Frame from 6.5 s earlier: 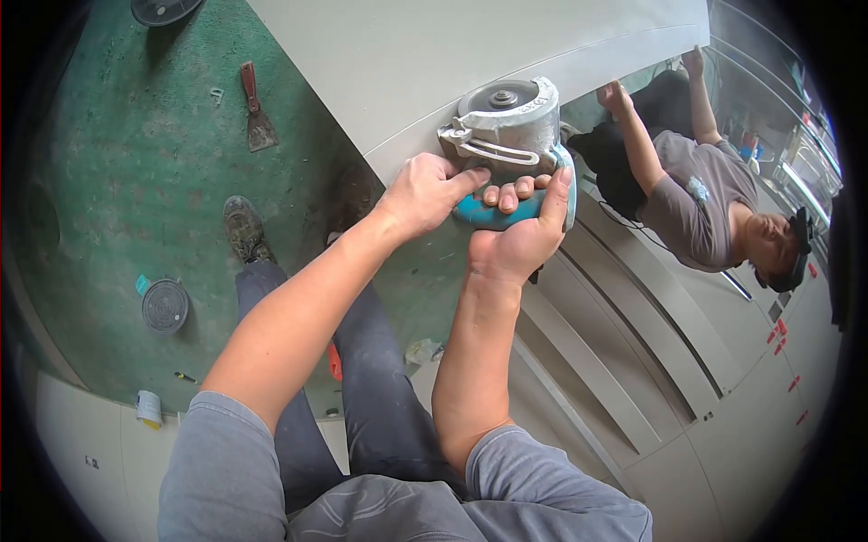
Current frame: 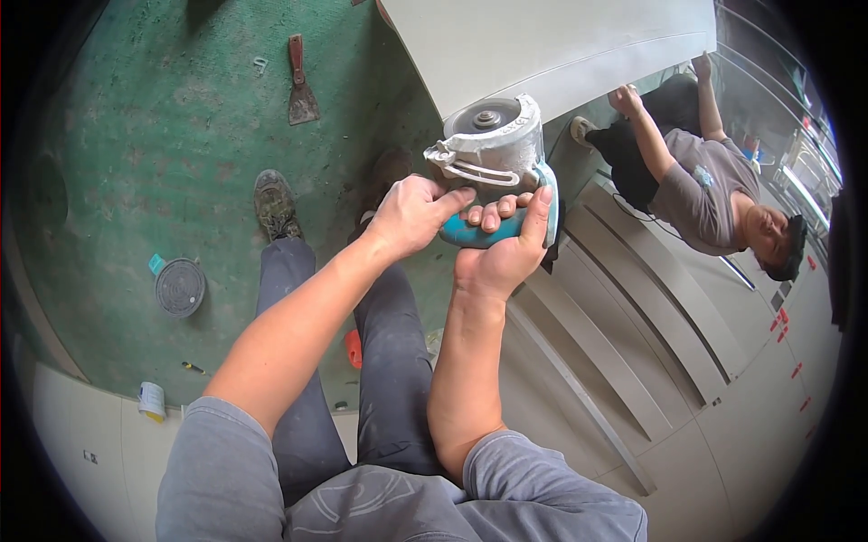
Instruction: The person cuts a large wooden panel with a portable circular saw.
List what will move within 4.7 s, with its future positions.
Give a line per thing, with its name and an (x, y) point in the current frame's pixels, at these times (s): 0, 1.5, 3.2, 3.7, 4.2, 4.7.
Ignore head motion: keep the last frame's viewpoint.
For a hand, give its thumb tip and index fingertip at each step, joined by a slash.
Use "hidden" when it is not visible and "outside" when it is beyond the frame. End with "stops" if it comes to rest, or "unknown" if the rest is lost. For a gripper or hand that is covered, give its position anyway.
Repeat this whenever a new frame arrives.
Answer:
portable circular saw with teal handle: (494, 168) (462, 115) (322, 51) (344, 57) (382, 24) (773, 324)
left hand: (465, 197)/(444, 221) (432, 157)/(409, 191) (303, 89)/(295, 123) (323, 96)/(313, 131) (358, 66)/(336, 111) (673, 409)/(640, 414)

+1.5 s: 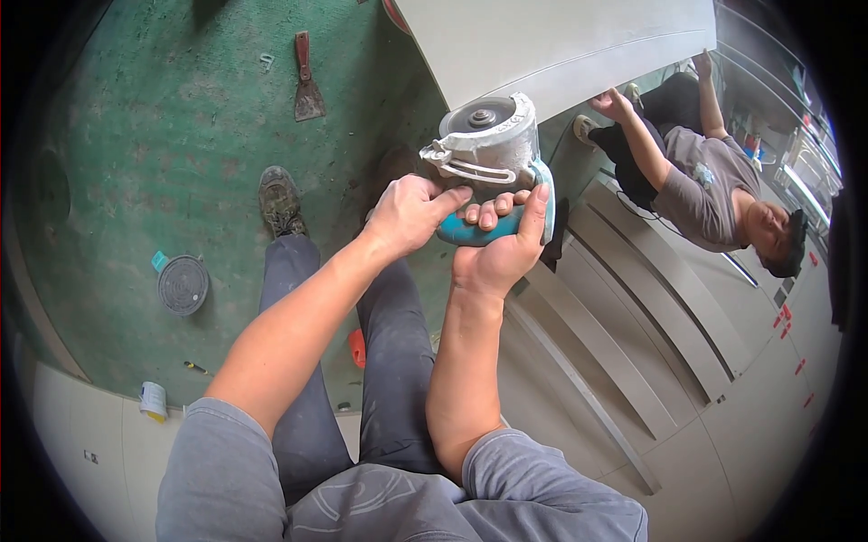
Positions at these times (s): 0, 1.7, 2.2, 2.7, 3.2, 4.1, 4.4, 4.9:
portable circular saw with teal handle: (490, 165) (367, 91) (388, 99) (426, 79) (743, 339) (798, 328) (822, 275) hidden
left hand: (463, 196)/(441, 220) (349, 123)/(338, 151) (367, 131)/(356, 160) (404, 114)/(381, 149) (645, 402)/(619, 404) (792, 345)/(788, 340) (815, 267)/(810, 265) unknown
right hand: (550, 192)/(524, 198) (407, 98)/(387, 109) (430, 108)/(407, 118) (488, 91)/(462, 97) (751, 343)/(744, 343) (796, 327)/(795, 328) (820, 274)/(820, 275) unknown

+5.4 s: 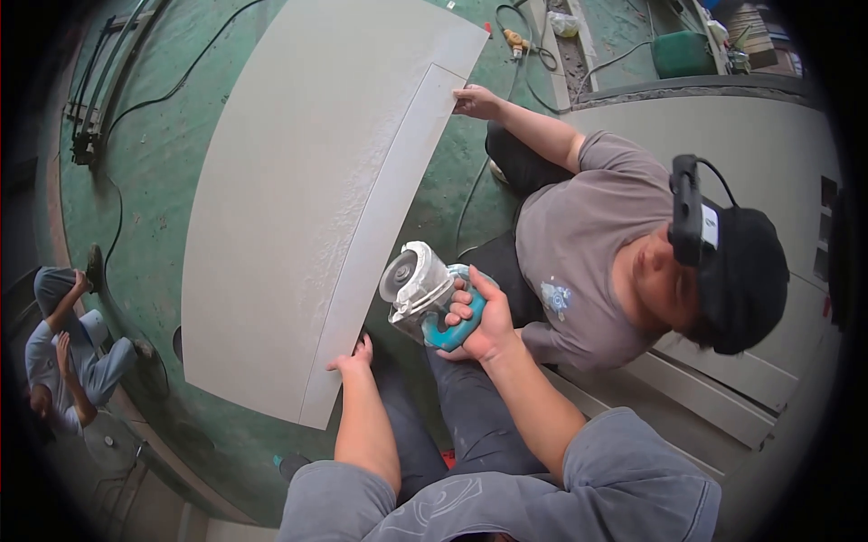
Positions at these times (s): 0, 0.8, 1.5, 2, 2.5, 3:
portable circular saw with teal handle: (430, 297) (466, 164) (434, 152) (418, 155) (404, 158) (437, 145)
left hand: (318, 355)/(339, 330) (352, 298)/(359, 285) (331, 298)/(337, 280) (324, 301)/(330, 288) (315, 310)/(321, 303) (327, 304)/(334, 291)
right hand: (476, 272)/(464, 284) (495, 143)/(489, 152) (462, 127)/(456, 137) (445, 125)/(440, 135) (432, 127)/(427, 140) (473, 114)/(469, 126)

